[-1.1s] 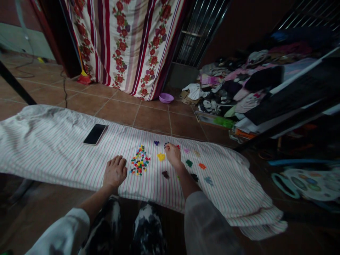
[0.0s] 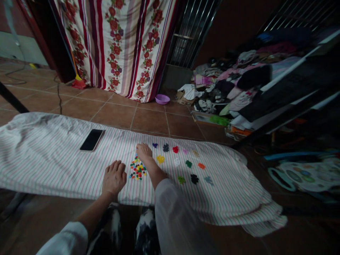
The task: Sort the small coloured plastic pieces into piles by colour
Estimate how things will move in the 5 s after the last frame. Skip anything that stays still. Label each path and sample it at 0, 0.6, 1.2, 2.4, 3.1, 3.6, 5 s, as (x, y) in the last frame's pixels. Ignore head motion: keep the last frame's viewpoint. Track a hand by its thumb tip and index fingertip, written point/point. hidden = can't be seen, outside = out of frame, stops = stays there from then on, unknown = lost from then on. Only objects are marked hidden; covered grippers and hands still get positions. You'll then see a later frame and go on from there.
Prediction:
left hand: (122, 171)/(125, 167) (122, 172)/(124, 167) (122, 173)/(123, 167) (130, 189)/(122, 187) (127, 195)/(124, 187) stops
right hand: (139, 149)/(136, 149) (144, 152)/(143, 150) (180, 184)/(177, 179) (187, 201)/(184, 195) (172, 190)/(170, 186) (156, 183)/(154, 179) (154, 176)/(150, 174)

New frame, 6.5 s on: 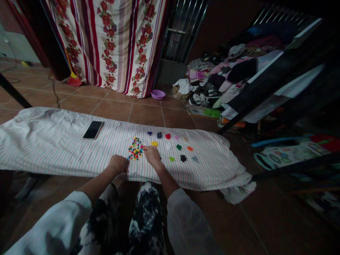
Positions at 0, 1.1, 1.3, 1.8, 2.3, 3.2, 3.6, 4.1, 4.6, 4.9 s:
light blue plastic piece: hidden hidden hidden hidden hidden (139, 146) (148, 148) (146, 156) stops
right hand: (145, 151)/(143, 151) (149, 147)/(145, 146) (147, 148)/(143, 146) (148, 145)/(144, 143) (144, 146)/(140, 145) (140, 149)/(137, 147) (151, 149)/(147, 148) (148, 159)/(145, 159) stops

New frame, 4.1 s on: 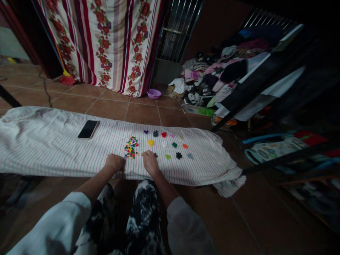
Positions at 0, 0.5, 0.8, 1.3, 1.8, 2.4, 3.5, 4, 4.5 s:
right hand: (145, 157)/(141, 157) (145, 158)/(141, 157) (145, 158)/(142, 155) (144, 158)/(141, 157) (144, 158)/(141, 156) (146, 159)/(143, 155) (154, 155)/(152, 156) (154, 155)/(152, 155) (161, 153)/(158, 150)

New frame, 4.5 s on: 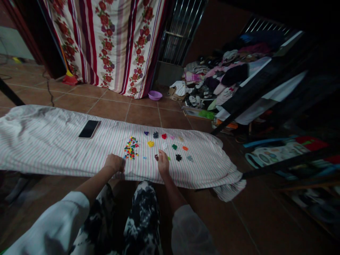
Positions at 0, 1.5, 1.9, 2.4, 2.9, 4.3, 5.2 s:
brown plastic piece: hidden (136, 152) (154, 152) (156, 155) (157, 156) hidden hidden
right hand: (161, 154)/(158, 151) (137, 153)/(135, 153) (154, 154)/(152, 153) (158, 157)/(155, 155) (157, 157)/(155, 155) (161, 160)/(157, 155) (143, 161)/(139, 158)

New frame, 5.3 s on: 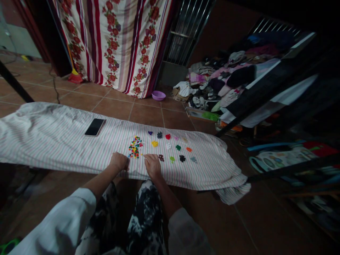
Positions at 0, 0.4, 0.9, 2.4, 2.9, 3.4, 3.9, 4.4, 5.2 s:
light blue plastic piece: hidden hidden hidden hidden hidden (130, 155) (140, 151) (148, 157) (149, 158)
yellow plastic piece: hidden hidden (146, 149) (157, 145) hidden hidden hidden hidden hidden
right hand: (146, 159)/(142, 157) (143, 154)/(141, 154) (147, 151)/(144, 151) (159, 146)/(157, 145) (132, 156)/(130, 156) (130, 156)/(128, 157) (142, 154)/(139, 152) (149, 159)/(146, 158) (149, 159)/(147, 156)

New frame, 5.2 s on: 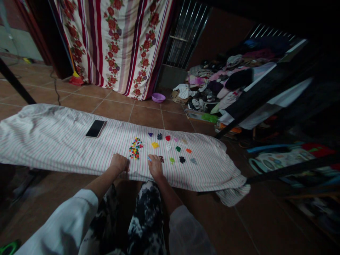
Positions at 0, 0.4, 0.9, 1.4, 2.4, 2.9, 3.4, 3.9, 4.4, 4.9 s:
light blue plastic piece: hidden hidden hidden hidden hidden (138, 144) (149, 153) (150, 159) (150, 159) hidden
right hand: (150, 160)/(147, 157) (148, 160)/(147, 156) (142, 153)/(139, 151) (139, 148)/(135, 147) (138, 147)/(135, 147) (139, 147)/(137, 146) (152, 154)/(148, 154) (152, 161)/(147, 156) (149, 160)/(147, 159) (146, 162)/(145, 160)

